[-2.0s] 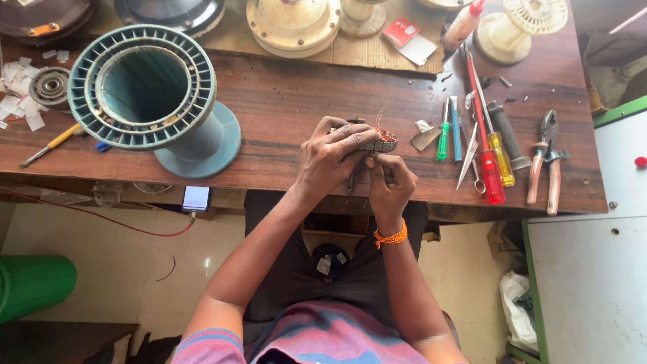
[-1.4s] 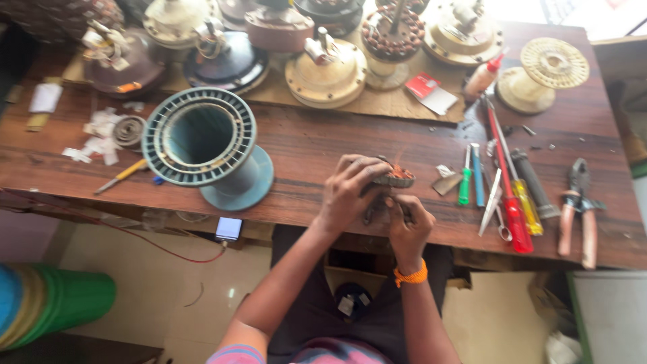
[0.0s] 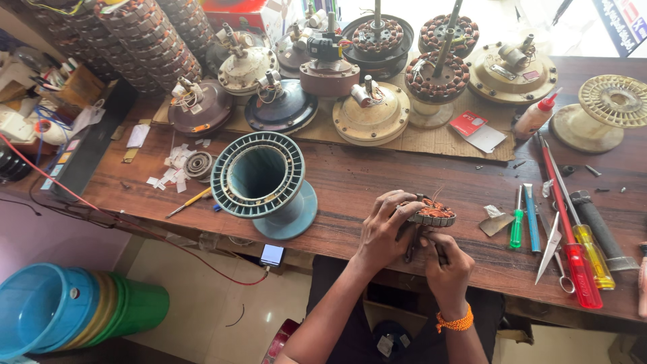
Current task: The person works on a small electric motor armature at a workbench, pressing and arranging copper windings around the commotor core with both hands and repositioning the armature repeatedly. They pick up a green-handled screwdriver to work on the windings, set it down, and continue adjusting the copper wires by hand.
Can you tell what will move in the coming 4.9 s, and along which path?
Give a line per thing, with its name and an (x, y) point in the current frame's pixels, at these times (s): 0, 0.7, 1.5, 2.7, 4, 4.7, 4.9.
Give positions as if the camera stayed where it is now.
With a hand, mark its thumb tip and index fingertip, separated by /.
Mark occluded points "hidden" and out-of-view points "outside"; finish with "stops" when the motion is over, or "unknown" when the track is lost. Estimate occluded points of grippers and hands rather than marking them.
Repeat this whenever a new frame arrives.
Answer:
left hand: (416, 226)/(420, 203) (410, 232)/(437, 229) (417, 224)/(412, 225) (434, 230)/(418, 218) (422, 234)/(426, 206) (415, 233)/(431, 234) (424, 232)/(430, 230)
right hand: (426, 238)/(429, 235) (432, 236)/(435, 232) (436, 234)/(441, 228) (438, 194)/(437, 190) (430, 238)/(431, 234) (428, 248)/(432, 249) (427, 251)/(433, 253)

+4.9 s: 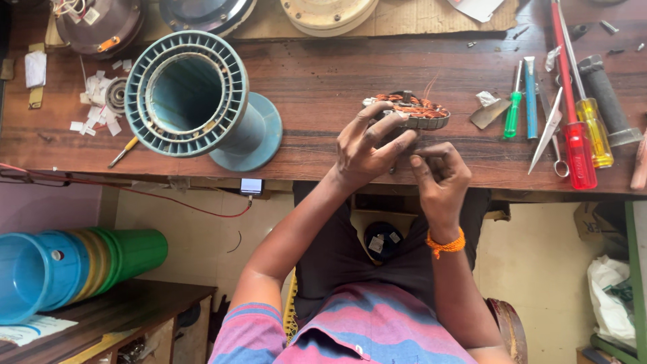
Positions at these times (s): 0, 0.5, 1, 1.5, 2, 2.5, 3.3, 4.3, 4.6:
left hand: (407, 136)/(414, 132) (407, 126)/(396, 128) (426, 133)/(410, 113) (420, 133)/(411, 111) (412, 133)/(410, 114) (408, 139)/(414, 138) (403, 126)/(391, 129) (415, 132)/(425, 107) (416, 133)/(428, 107)
right hand: (411, 156)/(418, 158) (421, 104)/(426, 102) (440, 84)/(439, 81) (443, 136)/(444, 130) (421, 140)/(420, 132) (405, 152)/(408, 149) (417, 93)/(422, 90) (452, 143)/(447, 132) (446, 140)/(444, 130)

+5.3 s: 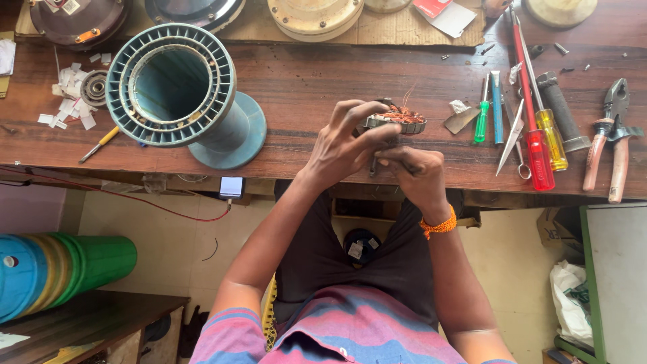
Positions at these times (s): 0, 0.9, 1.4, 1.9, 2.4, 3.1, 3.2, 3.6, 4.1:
left hand: (384, 143)/(397, 128) (386, 130)/(378, 131) (388, 141)/(387, 136) (401, 143)/(403, 115) (391, 142)/(390, 113) (390, 143)/(385, 110) (389, 143)/(387, 112) (376, 145)/(390, 107) (381, 153)/(381, 147)
right hand: (385, 160)/(381, 154) (406, 108)/(406, 103) (397, 105)/(396, 101) (429, 85)/(428, 81) (425, 146)/(425, 140) (400, 159)/(400, 151) (395, 156)/(395, 150) (389, 161)/(384, 156) (390, 167)/(391, 162)

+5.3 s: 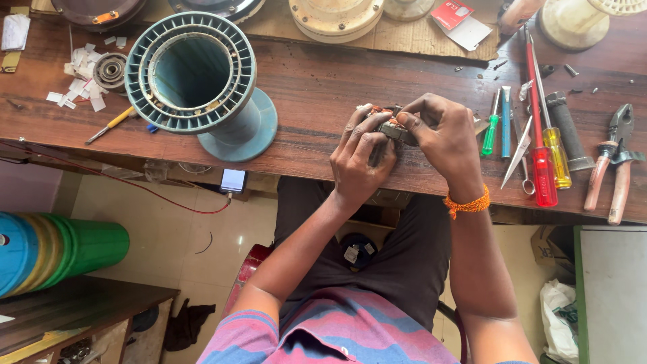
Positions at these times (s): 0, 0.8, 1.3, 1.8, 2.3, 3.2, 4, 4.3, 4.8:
left hand: (389, 140)/(382, 139) (405, 155)/(405, 127) (401, 149)/(404, 123) (390, 149)/(402, 138) (392, 146)/(387, 143) (403, 144)/(390, 137) (402, 153)/(403, 125) (391, 152)/(400, 120) (392, 153)/(388, 149)
right hand: (403, 116)/(404, 114) (439, 137)/(440, 132) (412, 158)/(411, 147) (392, 161)/(392, 153) (403, 169)/(405, 165) (418, 104)/(418, 102) (414, 173)/(411, 166) (388, 166)/(389, 160) (388, 174)/(387, 169)

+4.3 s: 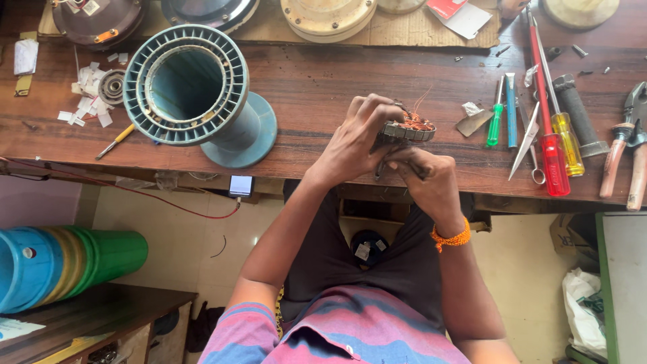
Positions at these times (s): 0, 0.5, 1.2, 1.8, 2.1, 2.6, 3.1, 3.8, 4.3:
left hand: (394, 149)/(400, 116) (395, 149)/(390, 145) (388, 138)/(387, 140) (395, 148)/(395, 148) (395, 149)/(394, 150) (412, 151)/(418, 120) (403, 149)/(409, 122) (396, 143)/(407, 119) (395, 143)/(401, 121)
right hand: (392, 163)/(392, 157) (391, 171)/(390, 165) (413, 119)/(417, 117) (410, 115)/(410, 112) (414, 113)/(414, 111) (434, 106)/(435, 101) (442, 154)/(434, 145) (423, 153)/(424, 150) (407, 155)/(412, 145)

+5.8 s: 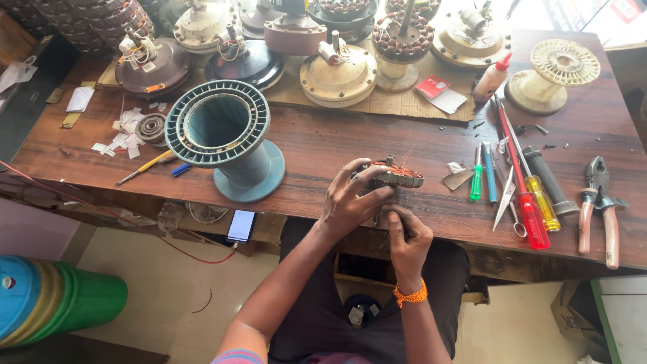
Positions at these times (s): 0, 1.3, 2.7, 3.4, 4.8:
left hand: (386, 197)/(387, 189) (389, 188)/(384, 187) (398, 192)/(407, 170) (390, 192)/(398, 160) (388, 191)/(382, 189)
right hand: (392, 214)/(390, 207) (396, 169)/(401, 165) (415, 196)/(419, 193) (397, 199)/(401, 199) (399, 172)/(402, 167)

